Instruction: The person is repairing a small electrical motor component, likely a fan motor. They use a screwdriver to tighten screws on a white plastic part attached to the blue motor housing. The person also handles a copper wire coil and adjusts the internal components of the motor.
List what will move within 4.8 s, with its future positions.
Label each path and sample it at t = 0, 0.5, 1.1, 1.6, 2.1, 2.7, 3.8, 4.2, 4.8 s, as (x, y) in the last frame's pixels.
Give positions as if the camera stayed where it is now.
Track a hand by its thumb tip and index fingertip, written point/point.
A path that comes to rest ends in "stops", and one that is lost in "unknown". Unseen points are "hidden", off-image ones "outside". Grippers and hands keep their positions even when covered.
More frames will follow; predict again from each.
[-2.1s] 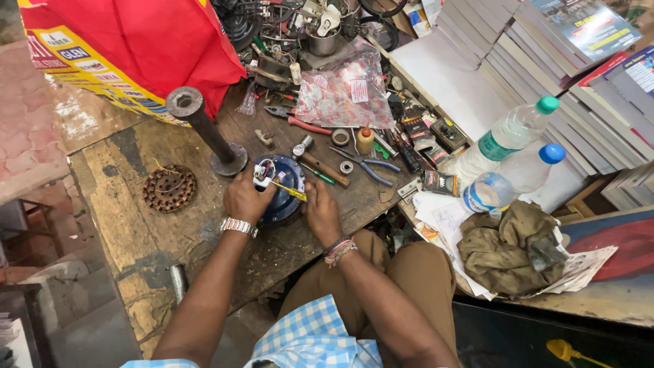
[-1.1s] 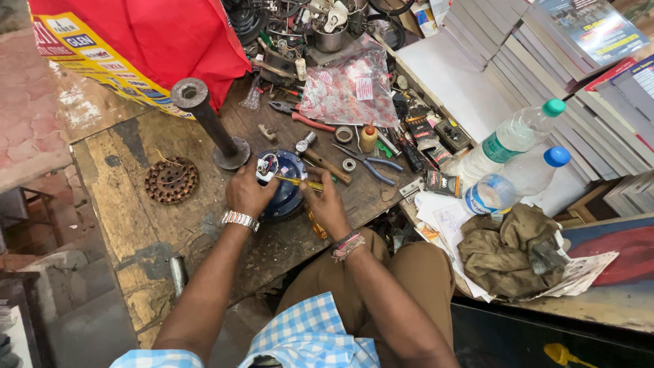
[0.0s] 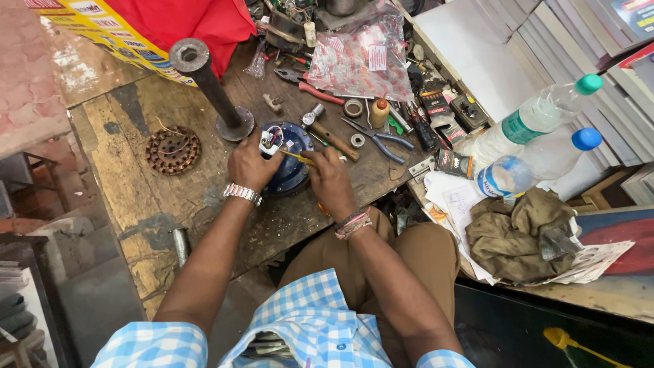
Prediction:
thin yellow screwdriver: (298, 157) (317, 154) (293, 161) (292, 160) (289, 162) (287, 163) (306, 170) (301, 170) (301, 168)
left hand: (282, 150)/(260, 127) (284, 166)/(273, 133) (281, 173)/(276, 135) (281, 174)/(276, 135) (281, 175)/(276, 136) (282, 173)/(276, 136) (286, 157)/(265, 131) stops
right hand: (310, 166)/(304, 154) (309, 159)/(308, 150) (293, 165)/(289, 155) (291, 165)/(286, 154) (291, 167)/(285, 155) (287, 167)/(284, 157) (310, 177)/(312, 165) (301, 175)/(305, 165) (302, 175)/(305, 166)

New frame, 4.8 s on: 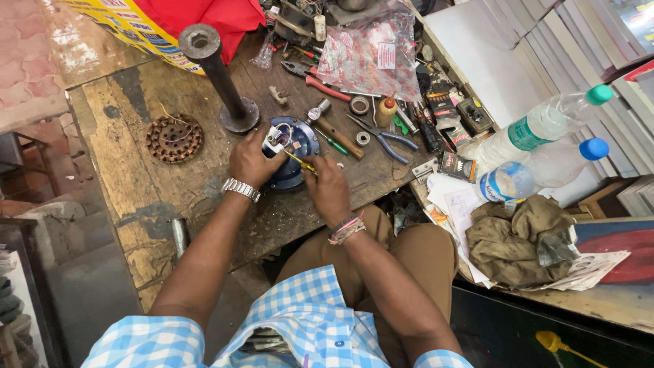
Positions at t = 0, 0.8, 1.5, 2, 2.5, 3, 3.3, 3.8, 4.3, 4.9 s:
thin yellow screwdriver: (302, 164) (302, 158) (301, 157) (296, 162) (298, 169) (294, 171) (291, 166) (290, 168) (292, 167) (297, 174)

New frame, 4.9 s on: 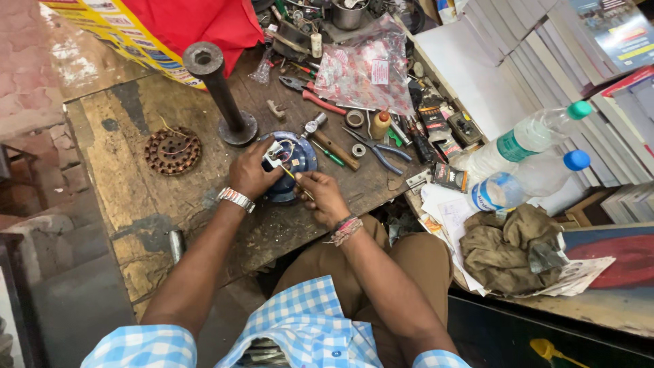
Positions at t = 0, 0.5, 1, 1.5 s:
thin yellow screwdriver: (299, 184) (337, 174) (346, 181) (346, 181)
orange-handled screwdriver: hidden (317, 200) (323, 187) hidden
right hand: (298, 175)/(297, 178) (334, 182)/(329, 172) (324, 198)/(332, 184) (308, 159)/(310, 151)

